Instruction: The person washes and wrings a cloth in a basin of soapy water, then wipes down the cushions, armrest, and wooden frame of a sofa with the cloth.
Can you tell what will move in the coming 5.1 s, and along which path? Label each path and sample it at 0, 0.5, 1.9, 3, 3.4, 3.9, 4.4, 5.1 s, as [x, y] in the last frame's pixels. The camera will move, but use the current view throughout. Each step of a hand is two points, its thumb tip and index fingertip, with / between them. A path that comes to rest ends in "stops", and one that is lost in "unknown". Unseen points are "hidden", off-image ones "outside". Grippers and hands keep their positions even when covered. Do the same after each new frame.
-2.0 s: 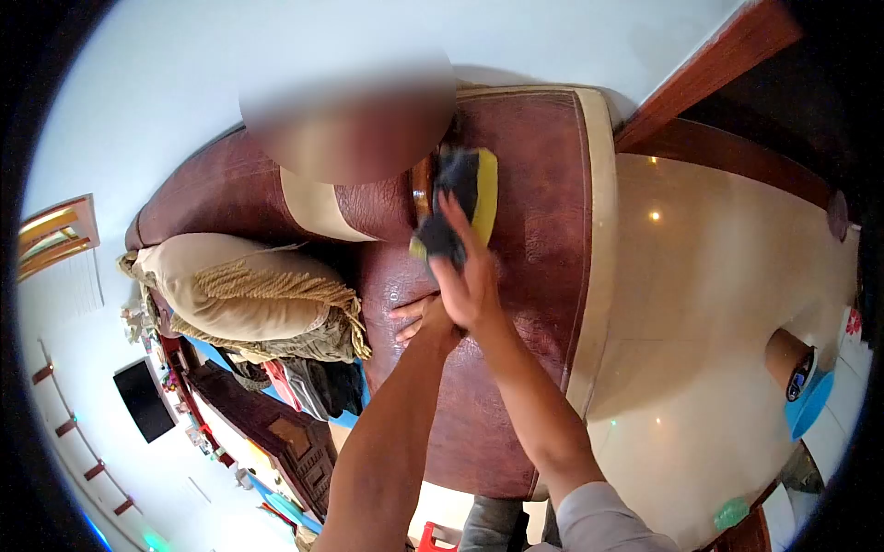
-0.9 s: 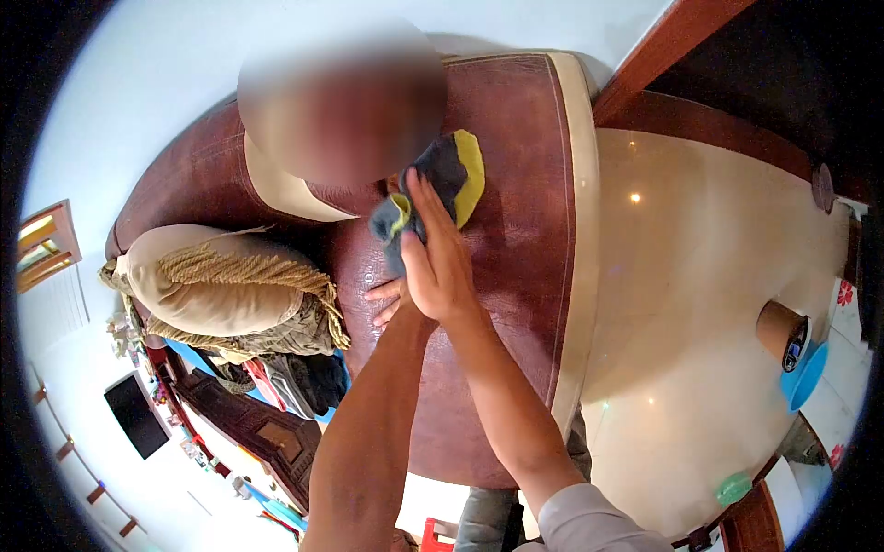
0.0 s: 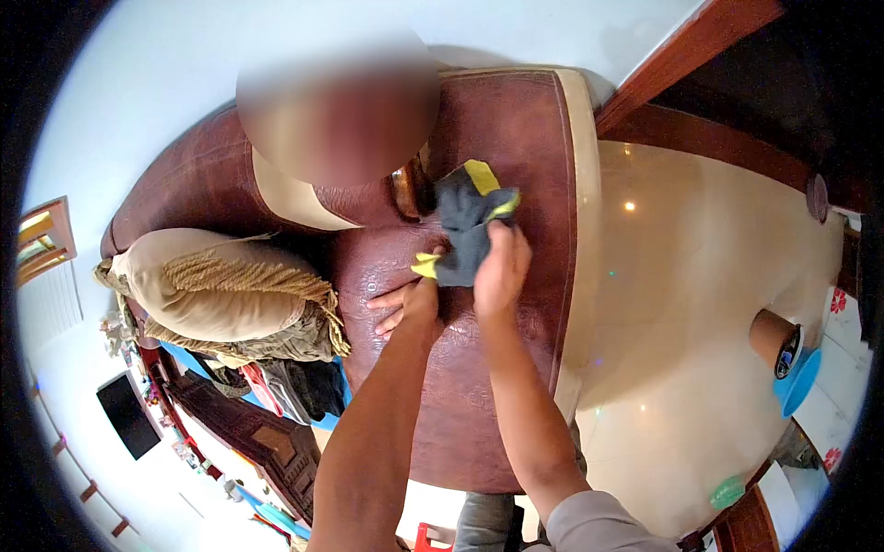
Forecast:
gray and yellow cleaning cloth: [470, 221] [461, 204] [497, 132] [535, 74] [514, 219] [492, 225] [476, 145] [478, 219]
left hand: [442, 258]/[423, 298] [431, 251]/[447, 257] [442, 251]/[366, 312] [443, 252]/[368, 311] [443, 250]/[366, 308] [451, 250]/[386, 298] [443, 249]/[365, 308] [445, 251]/[367, 309]
right hand: [491, 222]/[475, 217] [471, 167]/[464, 179] [446, 159]/[435, 121] [516, 102]/[515, 64] [497, 258]/[482, 207] [471, 272]/[450, 233] [454, 183]/[448, 135] [509, 188]/[511, 150]

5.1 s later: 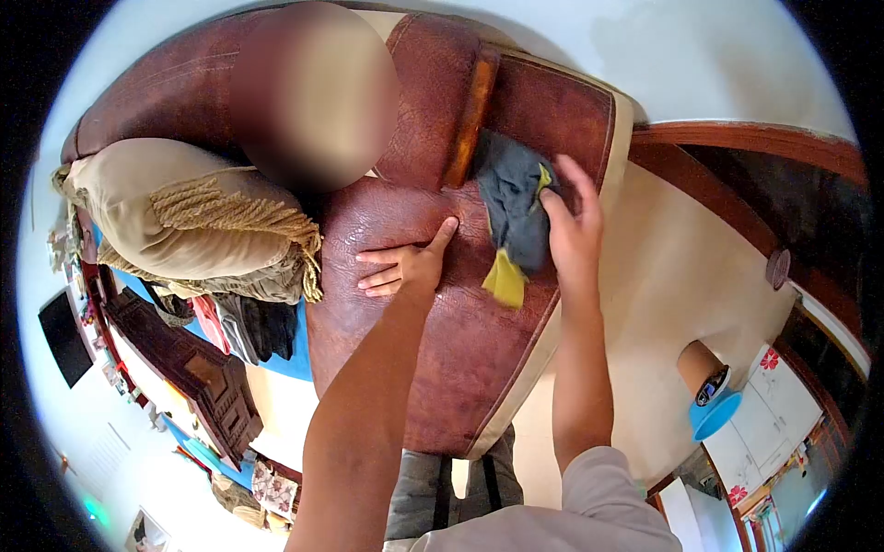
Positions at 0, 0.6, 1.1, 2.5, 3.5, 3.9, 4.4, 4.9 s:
gray and yellow cleaning cloth: [512, 210] [522, 208] [553, 158] [479, 311] [514, 255] [349, 326] [422, 358] [493, 338]
left hand: [452, 221]/[354, 261] [443, 221]/[355, 265] [448, 220]/[354, 265] [402, 420]/[358, 369] stops
right hand: [552, 193]/[564, 158] [502, 232]/[518, 198] [550, 147]/[560, 118] [479, 308]/[475, 284] [501, 244]/[512, 213] [333, 311]/[333, 298] [431, 361]/[418, 347] [491, 336]/[502, 317]

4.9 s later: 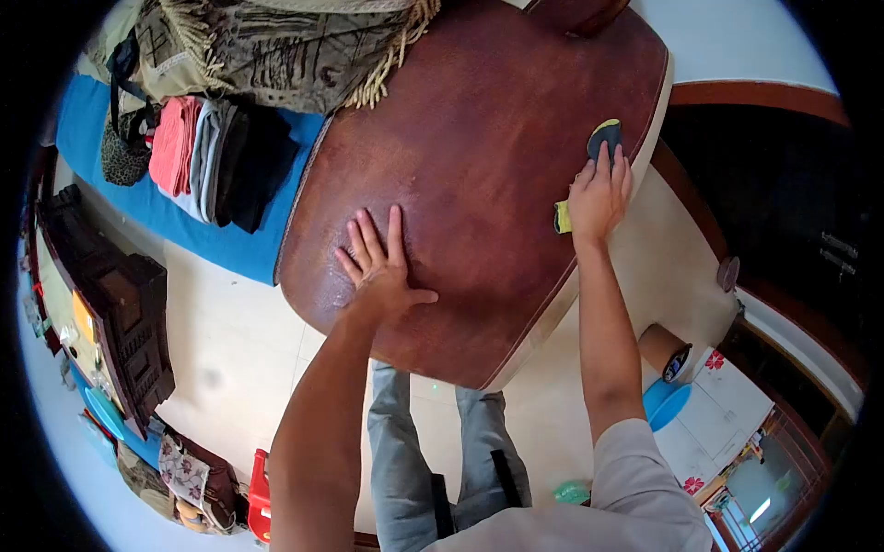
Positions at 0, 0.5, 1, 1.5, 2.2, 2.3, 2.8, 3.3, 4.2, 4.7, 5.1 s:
gray and yellow cleaning cloth: [591, 168] [501, 183] [351, 349] [547, 183] [597, 159] [579, 165] [471, 290] [506, 249] [464, 366] [546, 275] [365, 373]
left hand: [431, 299]/[391, 209] [316, 389]/[318, 354] [314, 354]/[284, 325] [362, 297]/[312, 280] [373, 302]/[310, 277] [375, 303]/[308, 278] [387, 320]/[310, 277] unknown
right hand: [592, 163]/[605, 144] [502, 166]/[508, 141] [369, 361]/[353, 353] [547, 171]/[560, 153] [598, 144]/[592, 126] [581, 159]/[581, 140] [488, 294]/[474, 286] [504, 260]/[509, 231] [478, 376]/[469, 361] [552, 261]/[559, 238] [376, 376]/[357, 366]

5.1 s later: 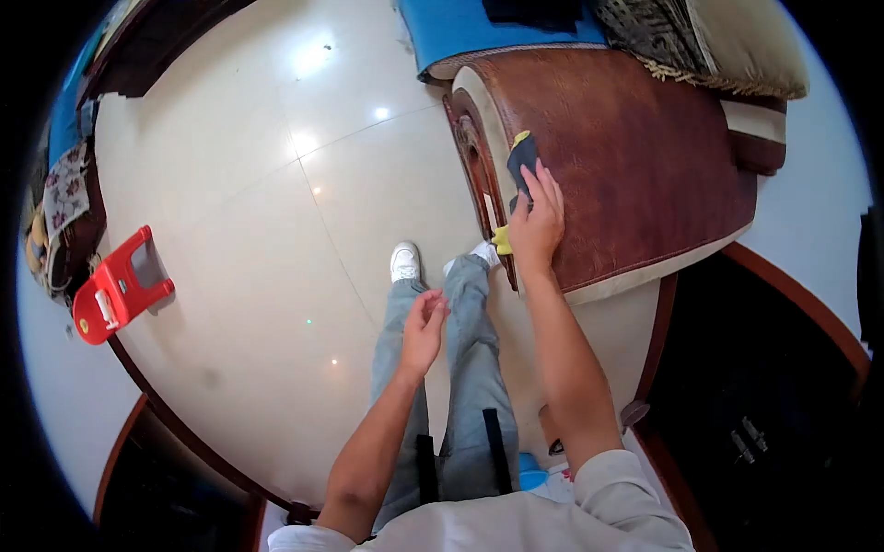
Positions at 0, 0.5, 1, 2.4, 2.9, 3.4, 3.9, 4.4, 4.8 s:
gray and yellow cleaning cloth: [519, 182] [451, 271] [437, 278] [384, 145] [413, 141] [416, 138] [431, 103] [448, 117] [425, 95]
left hand: [441, 302]/[441, 292] [397, 280]/[404, 267] [422, 264]/[426, 261] [383, 127]/[367, 126] [424, 124]/[403, 115] [432, 132]/[430, 125] [432, 112]/[420, 97] [445, 134]/[442, 121] [426, 94]/[423, 92]
right hand: [525, 194]/[525, 169] [462, 241]/[426, 236] [442, 259]/[449, 244] [390, 201]/[395, 195] [419, 131]/[431, 128] [419, 136]/[422, 129] [430, 145]/[435, 139] [455, 145]/[458, 141] [443, 143]/[445, 139]

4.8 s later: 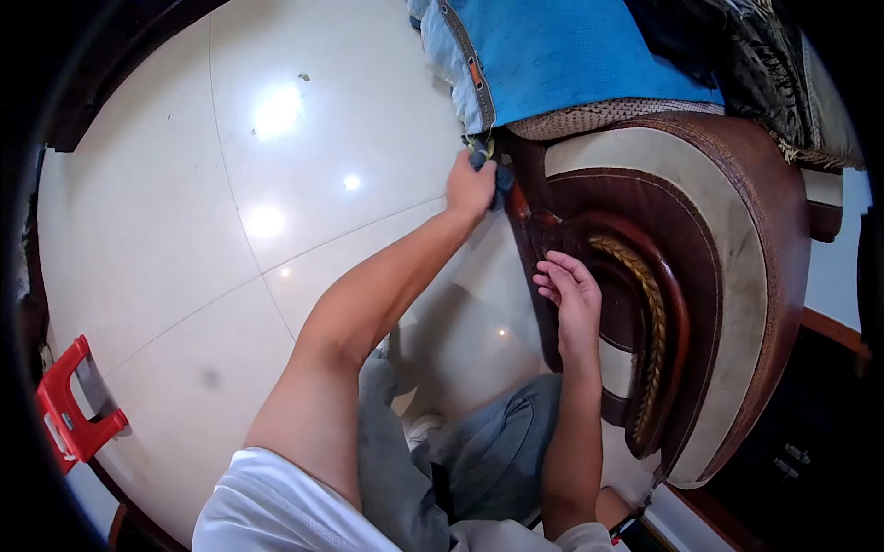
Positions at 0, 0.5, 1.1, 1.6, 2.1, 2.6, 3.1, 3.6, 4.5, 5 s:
gray and yellow cleaning cloth: [488, 166] [528, 164] [535, 208] [564, 263] [564, 254] [542, 177] [642, 244] [610, 261] [544, 206] [670, 326]
left hand: [493, 164]/[480, 160] [531, 169]/[512, 150] [531, 219]/[525, 201] [583, 178]/[554, 103] [570, 169]/[559, 107] [562, 209]/[541, 174] [657, 293]/[659, 239] [582, 325]/[612, 266] [505, 337]/[514, 323] [568, 324]/[587, 300]
right hand: [553, 265]/[548, 255] [563, 274]/[558, 260] [555, 274]/[554, 259] [570, 265]/[573, 245] [578, 261]/[580, 243] [616, 264]/[567, 241] [619, 287]/[597, 258] [610, 277]/[600, 253] [556, 206]/[559, 183] [684, 346]/[702, 327]

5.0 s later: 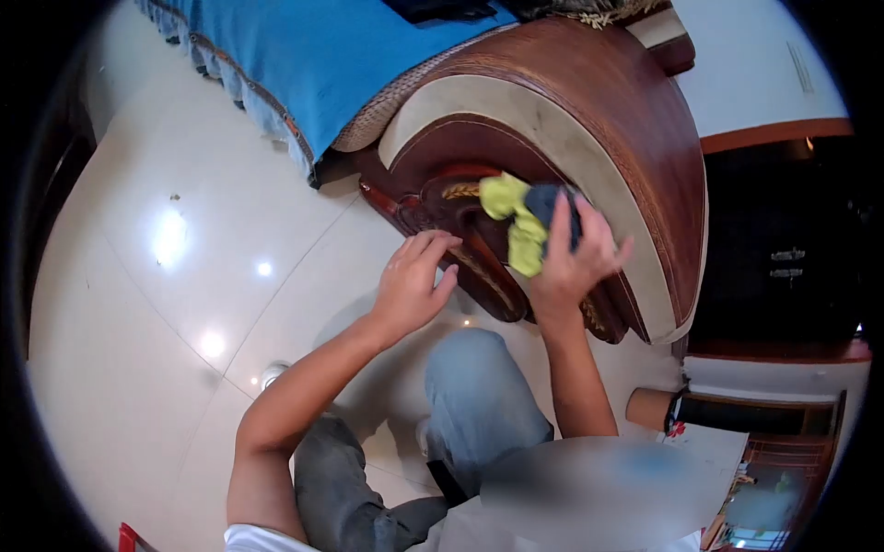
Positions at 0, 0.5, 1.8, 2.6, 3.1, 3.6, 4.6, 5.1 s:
gray and yellow cleaning cloth: [532, 217] [609, 307] [619, 325] [571, 256] [509, 207] [407, 188] [590, 311] [612, 343]
left hand: [452, 268]/[455, 241] [537, 257]/[574, 245] [494, 340]/[487, 321] [451, 325]/[448, 315] [471, 333]/[473, 317] [489, 396]/[501, 381] [473, 437]/[467, 427] [483, 436]/[481, 417]
right hand: [555, 224]/[561, 200] [612, 314]/[626, 300] [618, 311]/[621, 323] [547, 231]/[581, 244] [489, 220]/[508, 186] [410, 212]/[408, 210] [587, 340]/[592, 334] [602, 343]/[615, 344]

